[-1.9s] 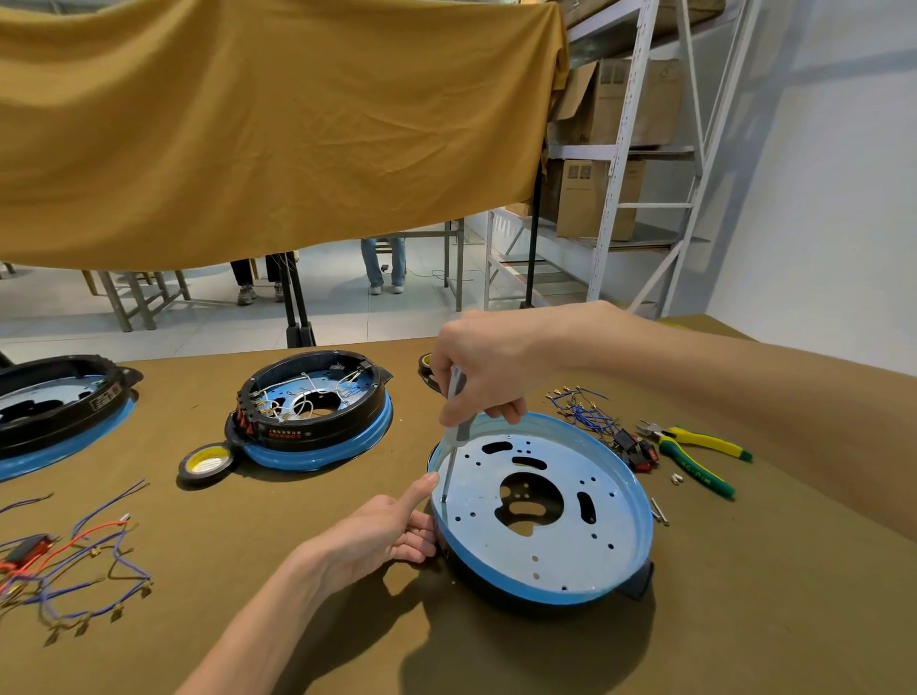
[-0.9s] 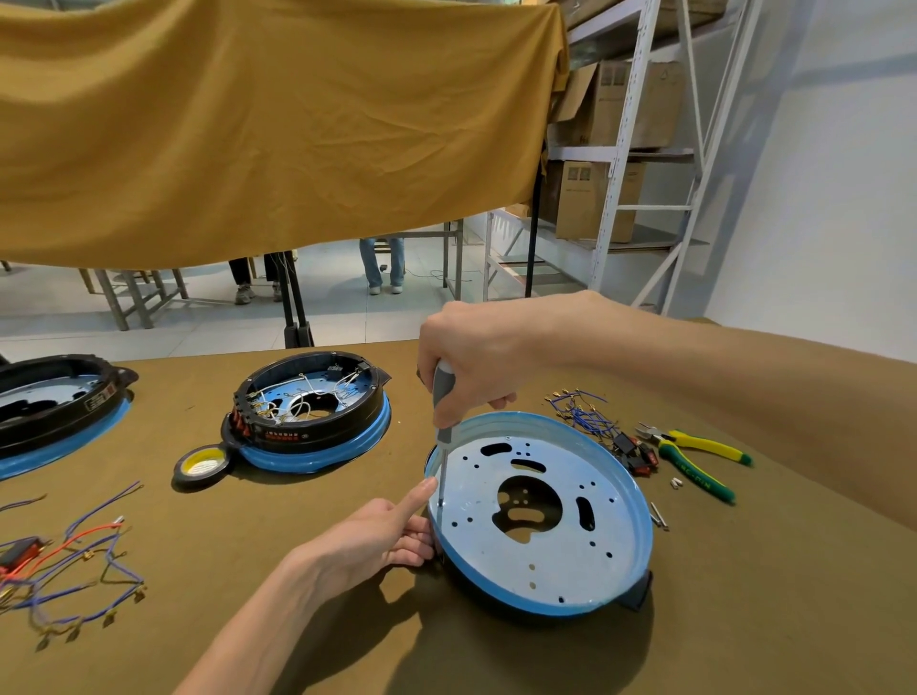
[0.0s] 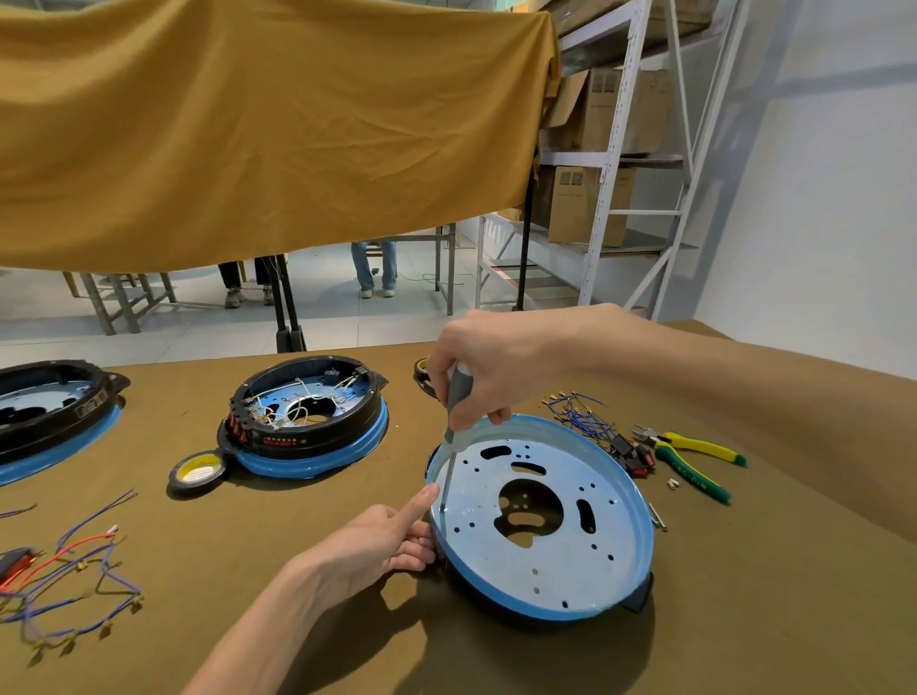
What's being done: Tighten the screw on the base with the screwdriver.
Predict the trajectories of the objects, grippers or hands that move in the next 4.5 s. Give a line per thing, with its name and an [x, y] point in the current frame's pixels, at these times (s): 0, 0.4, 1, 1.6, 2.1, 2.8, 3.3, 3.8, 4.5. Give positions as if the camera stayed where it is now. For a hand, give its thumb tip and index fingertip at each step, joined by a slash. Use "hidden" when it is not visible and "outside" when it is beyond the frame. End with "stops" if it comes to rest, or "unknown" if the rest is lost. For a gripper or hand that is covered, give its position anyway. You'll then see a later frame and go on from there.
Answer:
round blue and black base: [540, 519] [540, 519] [536, 522] [538, 539] [535, 543] [515, 499] [500, 455] [506, 461] [530, 517]
grey-handled screwdriver: [454, 421] [449, 424] [507, 404] [555, 403] [550, 385] [524, 403] [554, 395] [545, 380] [481, 391]
left hand: [440, 490]/[434, 538] [440, 489]/[432, 539] [441, 505]/[429, 545] [426, 460]/[422, 529] [468, 433]/[477, 473] [438, 408]/[458, 437] [431, 372]/[434, 433] [434, 385]/[447, 436] [445, 456]/[442, 507]
right hand: [450, 418]/[454, 405] [441, 418]/[450, 406] [508, 391]/[519, 380] [556, 404]/[551, 405] [548, 393]/[545, 386] [520, 410]/[527, 400] [545, 400]/[551, 393] [534, 387]/[537, 370] [473, 392]/[461, 375]

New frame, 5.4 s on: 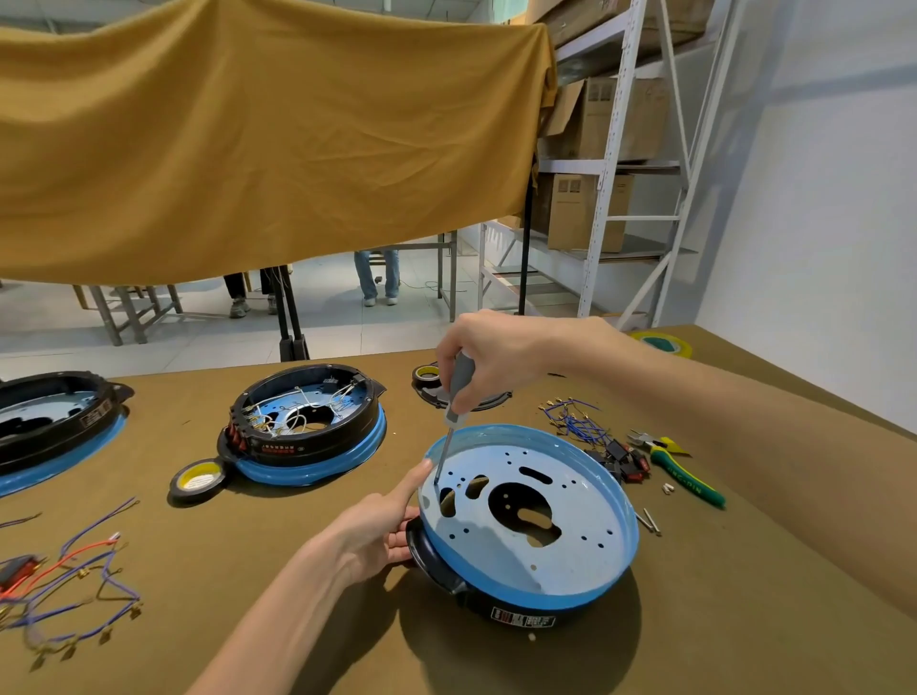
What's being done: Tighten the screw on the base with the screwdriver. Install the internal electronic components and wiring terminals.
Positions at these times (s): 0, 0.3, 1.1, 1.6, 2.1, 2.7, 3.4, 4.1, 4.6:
round blue and black base: [524, 524] [489, 512] [485, 513] [493, 516] [489, 496] [500, 485] [468, 550] [477, 553] [476, 555]
grey-handled screwdriver: [456, 406] [552, 378] [600, 505] stops
small silver nut: [668, 487] [668, 487] hidden hidden hidden [589, 385] hidden hidden [479, 442]
left hand: [434, 459]/[433, 512] [403, 457]/[405, 502] [386, 474]/[403, 492] [547, 575]/[528, 527] [550, 566]/[543, 554] [429, 386]/[452, 420] [412, 452]/[416, 461] [460, 457]/[477, 425] [462, 460]/[477, 423]
right hand: [445, 409]/[449, 390] [552, 377]/[569, 381] [648, 489]/[643, 483] [663, 490]/[662, 488] [666, 482]/[667, 482] [593, 384]/[587, 384] [526, 446]/[531, 450] [495, 436]/[490, 432] [487, 438]/[485, 441]

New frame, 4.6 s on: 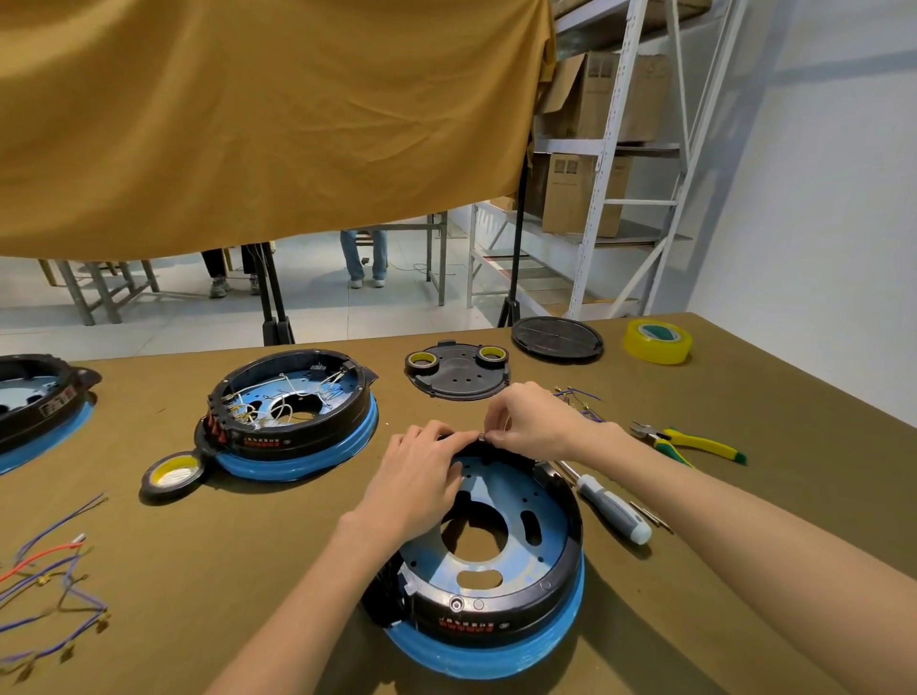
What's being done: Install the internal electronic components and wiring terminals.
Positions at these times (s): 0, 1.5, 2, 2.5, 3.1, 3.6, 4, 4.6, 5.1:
round blue and black base: [477, 556] [471, 413] [476, 436] [459, 416] [462, 457] [473, 452] [481, 452] stops
long silver screw: [656, 517] [656, 517] [656, 517] [656, 517] [656, 517] [656, 517] [658, 517] [660, 516] [639, 473]
left hand: [462, 454]/[478, 416] [455, 401]/[448, 375] [438, 422]/[439, 396] [379, 414]/[394, 447] [427, 491]/[412, 523] [441, 480]/[428, 518] [443, 487]/[431, 517] stops
right hand: [489, 432]/[487, 435] [496, 410]/[501, 380] [457, 464]/[434, 405] [441, 486]/[433, 431] [511, 475]/[507, 456] [652, 490]/[652, 496] [646, 514]/[647, 514] [665, 522]/[681, 529] [654, 473]/[652, 483]

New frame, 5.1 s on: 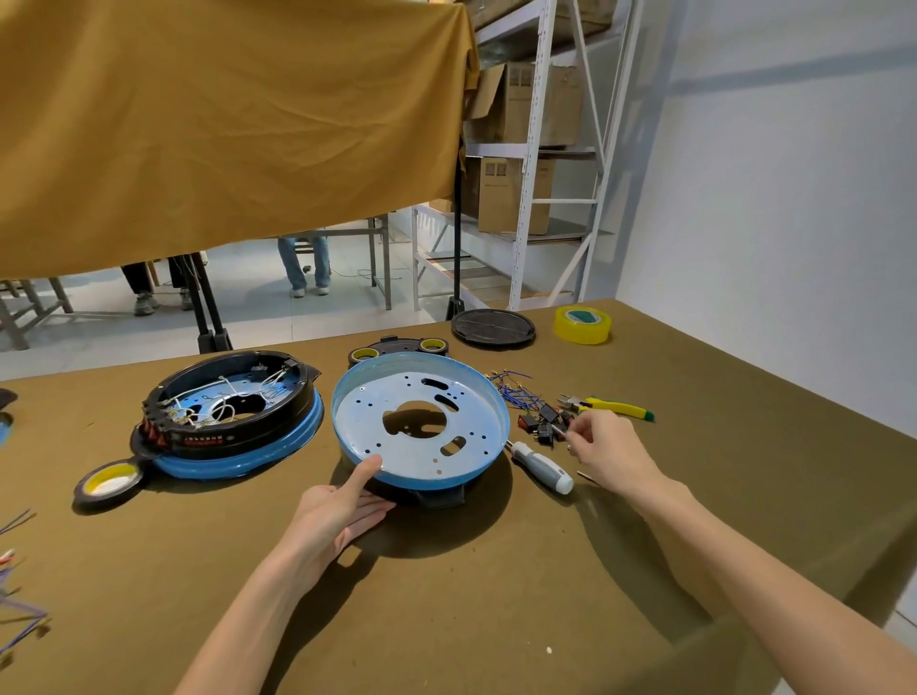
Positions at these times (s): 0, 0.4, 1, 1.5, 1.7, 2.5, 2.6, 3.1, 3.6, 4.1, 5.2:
round blue and black base: [420, 426] [428, 426] [433, 430] [432, 431] [432, 431] [434, 433] [435, 432] [434, 432] [434, 432] [434, 433] [437, 444]
long silver screw: [559, 431] [392, 432] [369, 451] [366, 450] [365, 448] [372, 454] [373, 455] [373, 454] hidden hidden hidden
right hand: [573, 431]/[572, 440] [409, 430]/[407, 420] [374, 444]/[371, 440] [372, 456]/[363, 449] [378, 451]/[362, 451] [370, 461]/[362, 459] [379, 458]/[364, 457] [374, 462]/[365, 458] [366, 463]/[367, 458] [371, 464]/[370, 462] [383, 465]/[370, 471]

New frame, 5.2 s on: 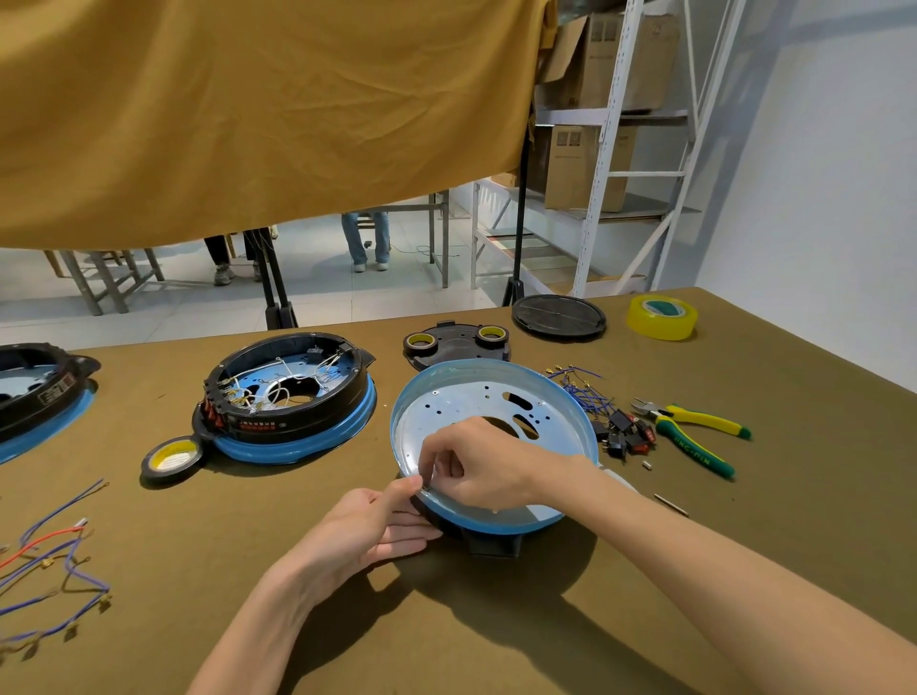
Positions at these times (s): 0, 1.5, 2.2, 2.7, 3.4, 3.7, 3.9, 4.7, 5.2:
round blue and black base: [494, 453] [481, 442] [489, 440] [494, 443] [489, 447] [487, 443] [486, 436] stops
grey-handled screwdriver: [613, 477] [512, 441] [495, 464] [473, 427] [415, 453] [422, 435] [421, 422] [415, 403] [407, 399]
left hand: [425, 478]/[430, 507] [397, 462]/[400, 458] [403, 460]/[416, 448] [406, 464]/[410, 444] [404, 464]/[401, 446] [405, 465]/[400, 452] stops
right hand: [435, 472]/[421, 476] [505, 445]/[520, 445] [491, 464]/[507, 458] [464, 420]/[481, 403] [423, 451]/[426, 394] [418, 397]/[444, 370] [437, 396]/[443, 363] [406, 381]/[417, 304] [398, 364]/[401, 297]

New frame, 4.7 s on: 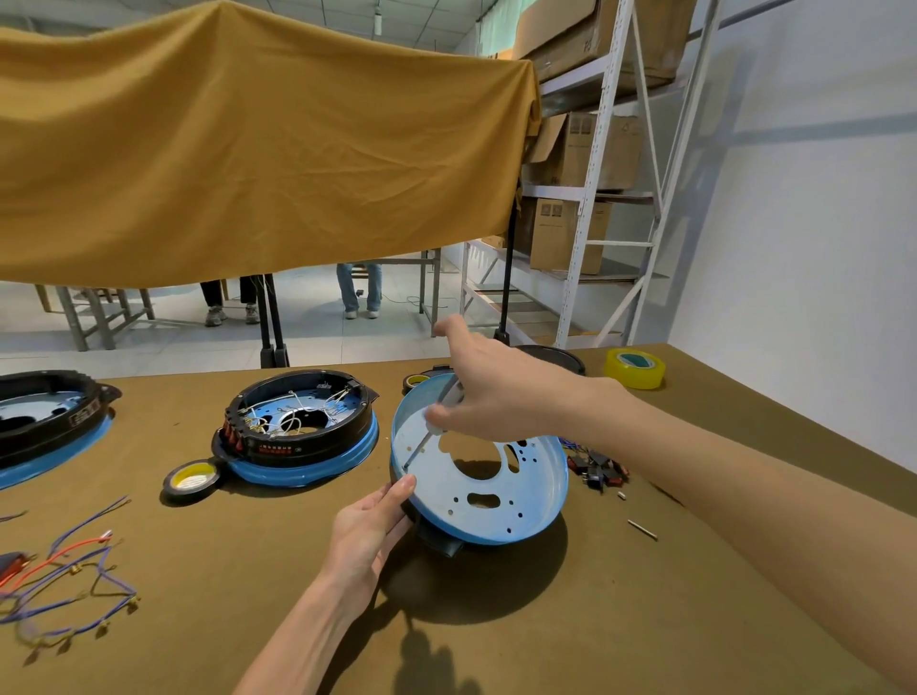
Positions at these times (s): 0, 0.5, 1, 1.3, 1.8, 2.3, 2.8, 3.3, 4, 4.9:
grey-handled screwdriver: [438, 416] [431, 413] [424, 414] [422, 414] [417, 415] [421, 428] [424, 422] [423, 427] [415, 421] [419, 419]
right hand: [425, 403]/[435, 343] [418, 389]/[422, 337] [408, 395]/[412, 352] [414, 410]/[409, 364] [405, 404]/[396, 350] [389, 399]/[410, 368] [421, 420]/[421, 377] [399, 395]/[415, 369] [406, 427]/[407, 382] [419, 410]/[417, 383]

